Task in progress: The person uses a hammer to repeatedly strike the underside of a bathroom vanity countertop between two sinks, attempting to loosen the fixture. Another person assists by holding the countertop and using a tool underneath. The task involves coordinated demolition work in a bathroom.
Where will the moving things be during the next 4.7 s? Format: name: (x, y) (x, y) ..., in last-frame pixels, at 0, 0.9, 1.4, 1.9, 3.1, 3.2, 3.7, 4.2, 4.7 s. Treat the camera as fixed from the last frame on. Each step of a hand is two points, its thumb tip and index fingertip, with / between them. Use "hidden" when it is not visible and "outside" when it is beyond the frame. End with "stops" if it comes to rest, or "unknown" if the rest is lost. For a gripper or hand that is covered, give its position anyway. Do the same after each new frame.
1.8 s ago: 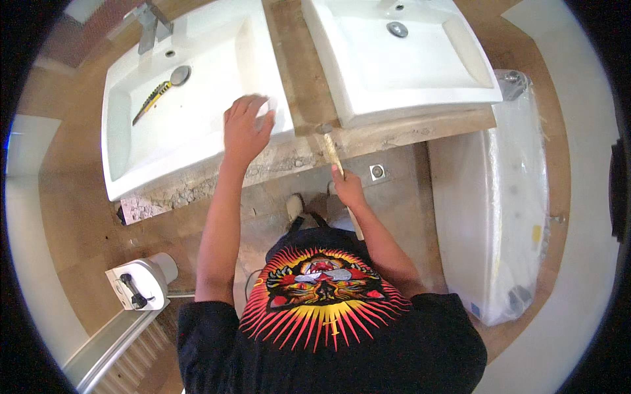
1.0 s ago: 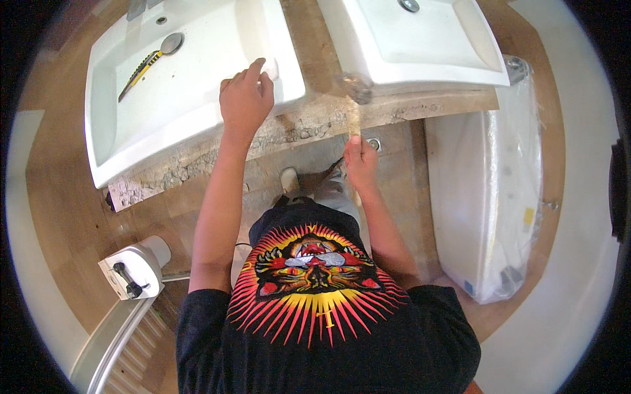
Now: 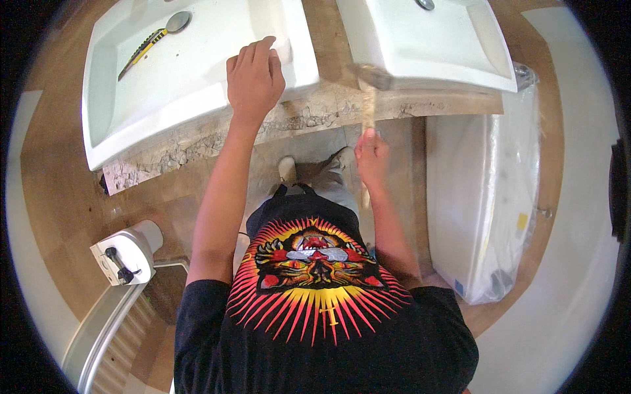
hammer with wooden handle: (369, 113) (357, 116) (349, 117) (365, 110) (355, 120) (358, 115) (373, 109) (375, 109) (377, 105)
left hand: (273, 53)/(272, 38) (268, 54)/(268, 41) (264, 56)/(267, 43) (261, 58)/(267, 45) (259, 65)/(267, 51) stops
right hand: (363, 130)/(355, 146) (357, 131)/(355, 138) (353, 133)/(350, 146) (365, 129)/(358, 152) (350, 148)/(351, 160) (355, 140)/(354, 156) (370, 126)/(362, 147) (369, 129)/(360, 144) (364, 123)/(356, 141)

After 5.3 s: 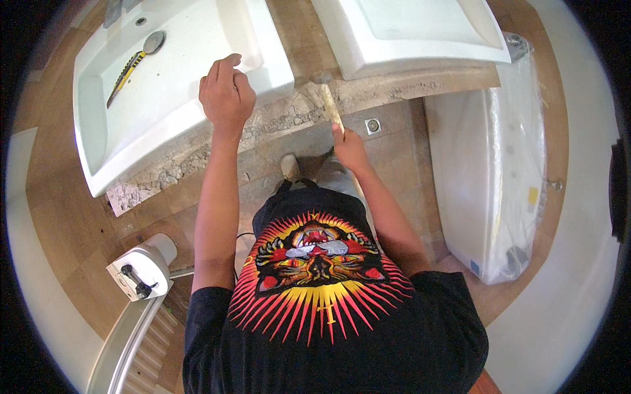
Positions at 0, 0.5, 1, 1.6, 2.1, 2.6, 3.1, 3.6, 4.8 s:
hammer with wooden handle: (333, 112) (330, 109) (340, 105) (332, 88) (337, 79) (328, 70) (333, 65) (341, 50) (329, 97)
left hand: (234, 73)/(240, 59) (231, 73)/(236, 57) (228, 75)/(235, 59) (226, 77)/(233, 60) (226, 78)/(232, 63) (222, 79)/(231, 63) (227, 81)/(233, 66) stops
right hand: (336, 122)/(340, 135) (334, 119)/(340, 132) (342, 117)/(345, 132) (338, 102)/(342, 117) (342, 93)/(343, 111) (334, 89)/(337, 110) (340, 83)/(341, 105) (345, 72)/(342, 95) (329, 106)/(334, 120)

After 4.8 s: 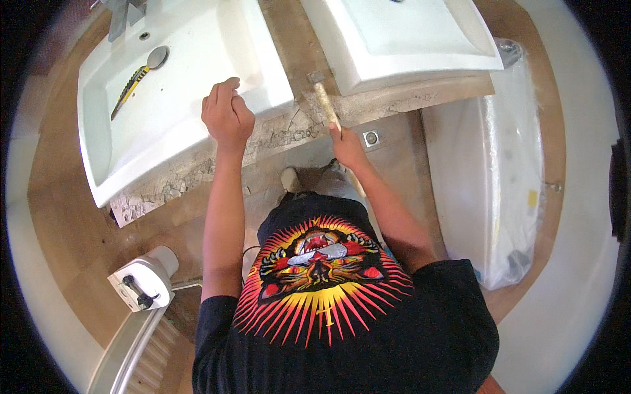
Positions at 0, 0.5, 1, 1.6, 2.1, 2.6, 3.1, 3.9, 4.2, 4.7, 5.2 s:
hammer with wooden handle: (329, 111) (335, 123) (329, 119) (325, 118) (334, 118) (334, 122) (335, 113) (330, 73) (332, 116) (329, 110) (335, 94)
left hand: (232, 93)/(238, 78) (233, 95)/(238, 81) (257, 81)/(246, 73) (285, 108)/(252, 80) (288, 109)/(251, 85) stops
right hand: (329, 120)/(334, 133) (332, 147)/(335, 152) (334, 140)/(338, 147) (334, 137)/(336, 152) (342, 134)/(343, 149) (338, 136)/(344, 151) (342, 127)/(344, 142) (337, 98)/(342, 124) (337, 130)/(343, 146) (336, 125)/(339, 141) (337, 114)/(337, 128)

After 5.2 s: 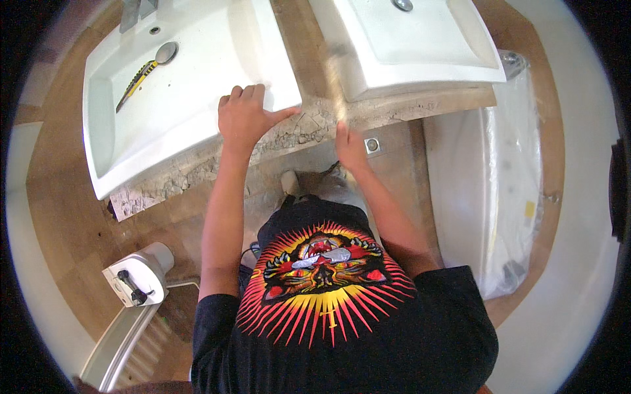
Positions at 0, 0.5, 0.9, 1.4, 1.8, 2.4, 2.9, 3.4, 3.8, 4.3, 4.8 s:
hammer with wooden handle: (339, 99) (357, 53) (335, 66) (326, 92) (330, 105) (328, 112) (332, 117) (344, 113) (348, 56) (339, 70) (335, 91)
right hand: (341, 119)/(340, 134) (349, 96)/(345, 119) (341, 94)/(343, 118) (334, 112)/(339, 130) (334, 120)/(338, 137) (336, 127)/(340, 145) (337, 134)/(340, 150) (346, 128)/(346, 144) (349, 98)/(346, 123) (348, 98)/(349, 123) (347, 113)/(349, 135)

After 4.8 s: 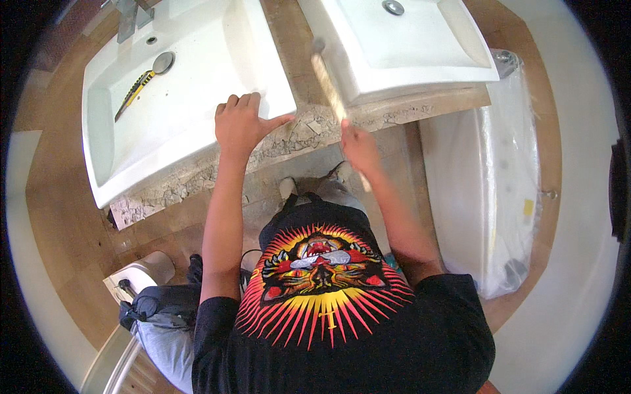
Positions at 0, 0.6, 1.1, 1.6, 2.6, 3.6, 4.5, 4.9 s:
hammer with wooden handle: (332, 97) (319, 134) (348, 150) (342, 132) (347, 132) (356, 136) (346, 123) (345, 131)
left hand: (289, 116)/(255, 95) (288, 119)/(254, 97) (276, 121)/(248, 96) (317, 164)/(295, 145) (309, 165)/(298, 149) (317, 156)/(313, 169) (293, 118)/(262, 89) (274, 108)/(248, 95)
right hand: (344, 118)/(346, 140) (329, 156)/(332, 174) (360, 167)/(361, 181) (357, 147)/(359, 160) (358, 152)/(365, 167) (374, 153)/(380, 160) (355, 143)/(362, 147) (357, 150)/(363, 157)

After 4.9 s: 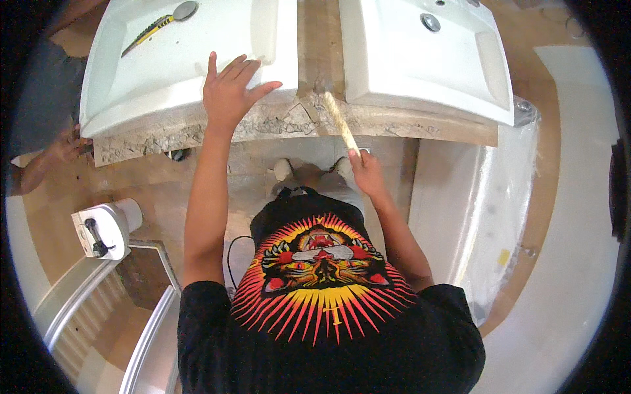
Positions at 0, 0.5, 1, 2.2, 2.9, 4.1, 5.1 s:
hammer with wooden handle: (343, 128) (363, 107) (344, 119) (336, 112) (338, 79) (347, 66) (326, 102)
left hand: (277, 82)/(255, 63) (252, 61)/(249, 65) (248, 61)/(249, 64) (247, 62)/(249, 65) (240, 63)/(242, 67) stops
right hand: (349, 149)/(354, 159) (352, 140)/(352, 154) (348, 137)/(354, 149) (342, 127)/(343, 140) (341, 101)/(344, 119) (346, 92)/(346, 111) (325, 120)/(331, 133)

